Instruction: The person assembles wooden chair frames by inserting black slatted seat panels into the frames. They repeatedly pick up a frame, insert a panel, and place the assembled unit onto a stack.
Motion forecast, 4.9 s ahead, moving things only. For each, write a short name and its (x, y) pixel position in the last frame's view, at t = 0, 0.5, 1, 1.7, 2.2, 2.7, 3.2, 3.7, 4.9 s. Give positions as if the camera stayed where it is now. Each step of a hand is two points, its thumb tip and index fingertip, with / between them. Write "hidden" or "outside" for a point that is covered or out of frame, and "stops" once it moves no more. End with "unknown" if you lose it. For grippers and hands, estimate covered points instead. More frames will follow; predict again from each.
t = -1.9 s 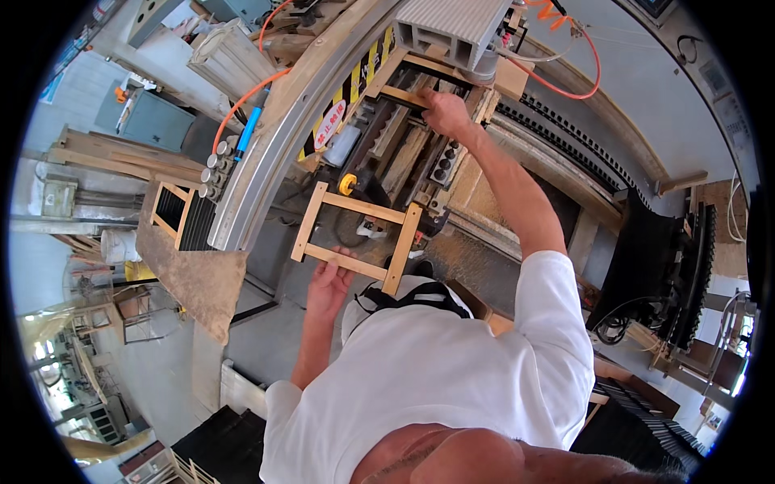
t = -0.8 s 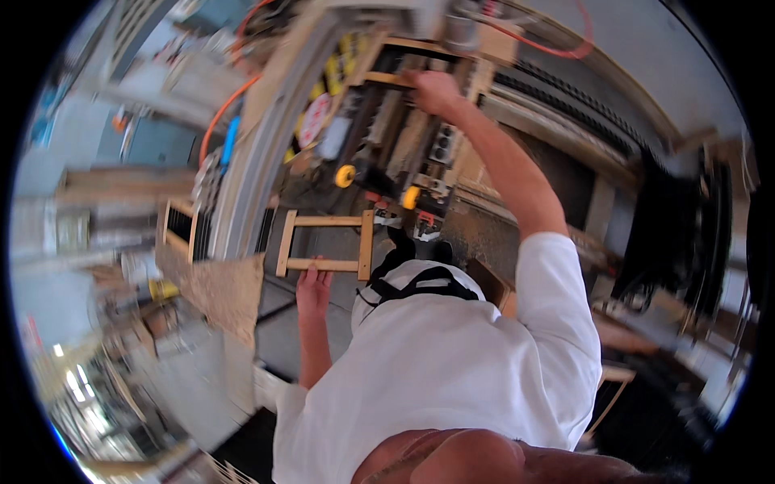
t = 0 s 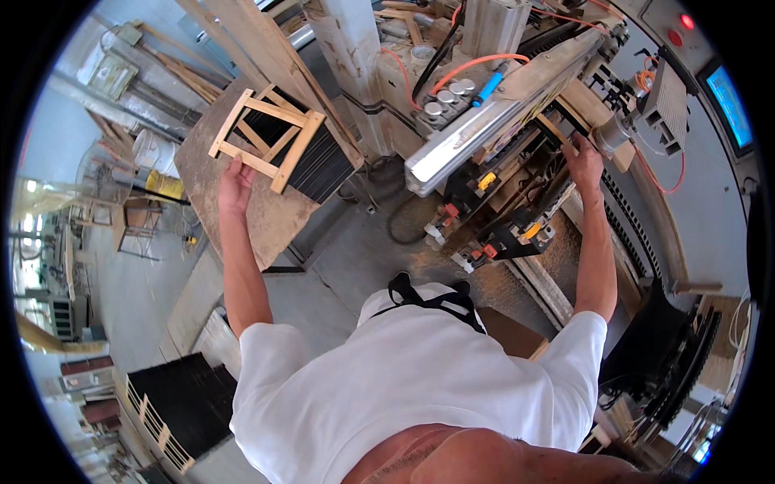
wooden frame with black edges: (266, 138) (270, 121) stops
wooden frame with black edges: (566, 127) (570, 136) (570, 136) (570, 136) (570, 136) (568, 136) (555, 154) (546, 169) (480, 246)
wooden frame with black edges: (575, 459) (575, 459) (575, 459) (575, 453) (597, 451) (614, 335) (586, 182) (568, 155) (561, 131)
left hand: (236, 157)/(243, 151) (276, 129)/(262, 122) (381, 194)/(382, 183) (470, 249)/(471, 242) (539, 165)/(534, 165) (552, 130)/(541, 144) (539, 174)/(542, 170) (531, 177)/(534, 174) (446, 261)/(449, 252)
right hand: (565, 146)/(576, 134) (561, 250)/(564, 246) (586, 402)/(597, 402) (559, 458)/(568, 457) (572, 460)/(582, 460) (582, 364)/(595, 359) (577, 215)/(582, 205) (563, 186)/(568, 173) (556, 153)/(558, 136)

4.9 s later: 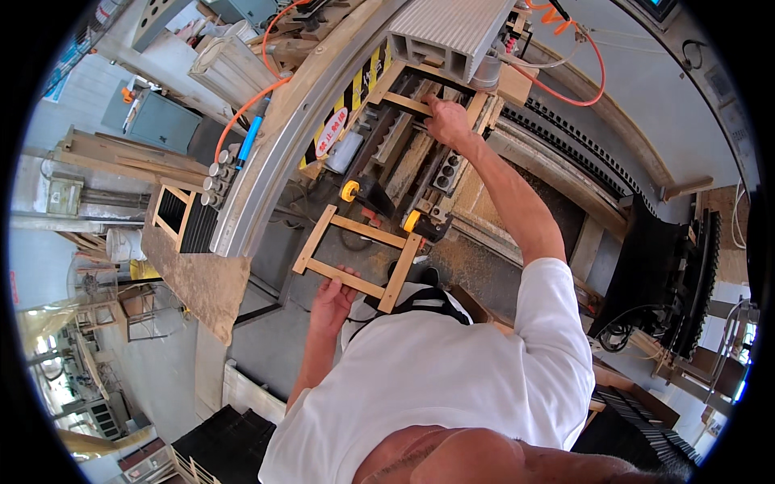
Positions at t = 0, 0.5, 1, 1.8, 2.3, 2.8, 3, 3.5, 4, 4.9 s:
wooden frame with black edges: (358, 258) (334, 261) (327, 258) (171, 240) (176, 210) (168, 214) stops
wooden frame with black edges: (426, 94) (420, 90) (418, 90) (414, 88) (432, 97) (432, 97) (432, 97) (432, 97) (432, 97) (427, 113)
wooden frame with black edges: (564, 431) (564, 431) (564, 431) (564, 431) (564, 431) (564, 431) (564, 431) (567, 428) (577, 432) (493, 204)
left hand: (338, 280)/(342, 269) (324, 281)/(327, 272) (317, 276)/(321, 268) (160, 262)/(165, 253) (171, 222)/(167, 228) (196, 211)/(188, 201) (189, 213)/(177, 199) (302, 242)/(301, 230) (380, 215)/(381, 205) (414, 123)/(421, 127)
right hand: (430, 120)/(427, 101) (427, 120)/(424, 99) (424, 121)/(420, 101) (421, 110)/(430, 89) (428, 209)/(435, 201) (481, 294)/(487, 287) (495, 321)/(503, 314) (548, 425)/(559, 426) (553, 433)/(563, 433) (485, 243)/(492, 235)

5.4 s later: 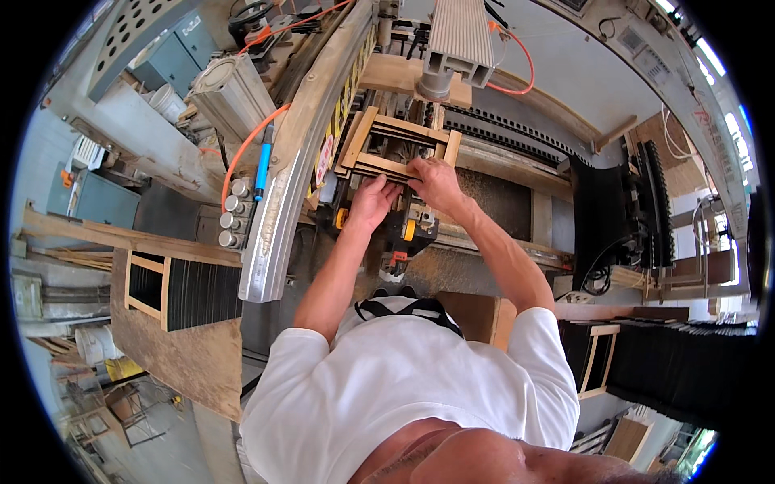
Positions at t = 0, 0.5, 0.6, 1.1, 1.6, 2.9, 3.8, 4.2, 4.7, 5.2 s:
wooden frame with black edges: (387, 160) (377, 231) (374, 244) (348, 279) (316, 290) (147, 281) stops
wooden frame with black edges: (401, 148) (397, 115) (396, 114) (388, 112) (383, 111) (395, 113) stops
wooden frame with black edges: (597, 361) (597, 361) (597, 361) (597, 361) (597, 361) (597, 361) (597, 361) (599, 359) (601, 323) (539, 252)
left hand: (383, 174)/(386, 172) (359, 258)/(360, 246) (354, 275)/(356, 262) (331, 312)/(331, 300) (306, 316)/(305, 306) (139, 303)/(146, 306) (336, 313)/(336, 309) (370, 298)/(369, 297) (369, 199)/(370, 197) (377, 117)/(379, 124)
right hand: (413, 183)/(413, 170) (411, 140)/(406, 132) (405, 140)/(404, 131) (398, 137)/(392, 123) (394, 138)/(388, 121) (417, 181)/(418, 170) (571, 333)/(578, 330) (581, 370)/(588, 368) (581, 346)/(588, 344) (528, 291)/(536, 284)

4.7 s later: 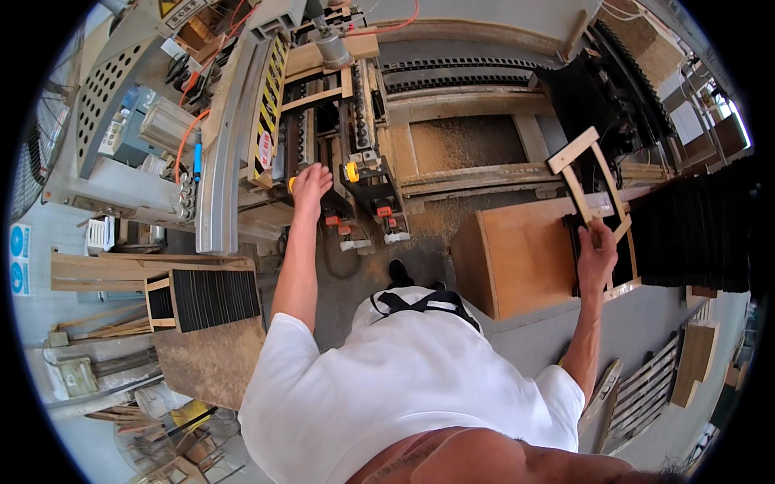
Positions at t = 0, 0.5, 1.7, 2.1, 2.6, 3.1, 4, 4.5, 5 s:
wooden frame with black edges: (314, 88) (319, 90) (322, 180) (333, 203) (337, 224) (311, 247) (162, 321) (155, 308) (157, 303)
wooden frame with black edges: (590, 190) (470, 136) (314, 89) (308, 92) (308, 95) (307, 91) stops
left hand: (316, 165)/(321, 165) (305, 100)/(315, 106) (326, 208)/(327, 198) (333, 241)/(332, 231) (334, 259)/(335, 251) (314, 278)/(313, 270) (160, 344)/(162, 339) (176, 293)/(163, 294) (177, 287)/(164, 288)
right hand: (584, 229)/(591, 224) (486, 184)/(490, 173) (334, 105)/(332, 97) (327, 107)/(320, 98) (326, 109)/(313, 100) (324, 111)/(314, 97) (317, 105)/(316, 93) (364, 151)/(365, 145) (471, 177)/(474, 168)

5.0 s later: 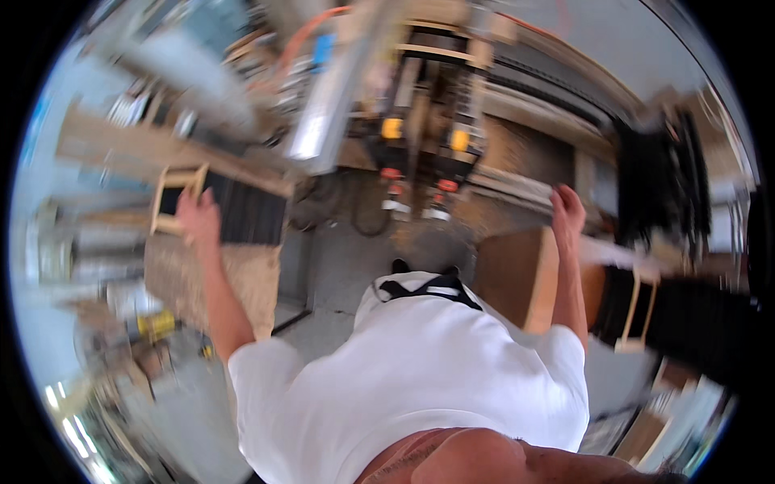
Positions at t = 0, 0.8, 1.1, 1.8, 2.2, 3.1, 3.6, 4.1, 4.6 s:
wooden frame with black edges: (438, 44) (438, 44) (438, 44) (441, 47) (437, 78) (434, 145) (432, 157) (418, 176) (396, 193)
wooden frame with black edges: (637, 310) (640, 307) (651, 294) (560, 127) (449, 64) (443, 45) (437, 42) stops
left hand: (210, 188)/(193, 184) (407, 185)/(405, 179) (416, 141)/(415, 137) (426, 56)/(429, 64) (433, 101)/(437, 97) (415, 172)/(417, 162) (412, 186)/(415, 175) (406, 210)/(407, 199) (387, 222)/(385, 212)
right hand: (557, 195)/(560, 188) (620, 318)/(629, 317) (630, 306)/(640, 303) (567, 176)/(571, 165) (458, 98)/(457, 89) (456, 72)/(454, 62) (449, 67)/(446, 57) (440, 64)/(430, 48) (436, 67)/(429, 51)

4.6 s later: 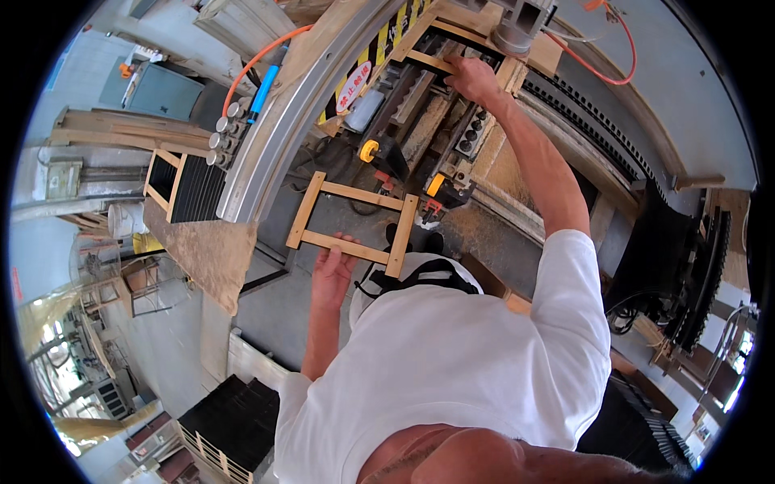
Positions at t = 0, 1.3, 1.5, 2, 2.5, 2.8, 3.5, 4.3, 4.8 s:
wooden frame with black edges: (352, 223) (168, 177) (167, 176) (162, 180) stops
wooden frame with black edges: (451, 52) (459, 57) (459, 57) (459, 57) (459, 57) (459, 57) (459, 57) (444, 100) (431, 123)
wooden frame with black edges: (567, 402) (567, 402) (567, 402) (567, 402) (572, 400) (580, 396) (571, 327) (452, 93) (456, 68)
left hand: (337, 248)/(341, 235) (157, 193)/(165, 197) (153, 199)/(154, 203) (328, 227)/(334, 224) (378, 237)/(382, 234) (400, 213)/(403, 209) (436, 67)/(438, 78) (433, 117)/(438, 112) (421, 138)/(427, 130)
right hand: (449, 80)/(448, 59) (423, 113)/(432, 102) (451, 164)/(454, 155) (530, 289)/(543, 284) (551, 399)/(558, 402) (556, 399)/(565, 400) (537, 347)/(548, 345) (463, 133)/(467, 121) (468, 105)/(472, 95)

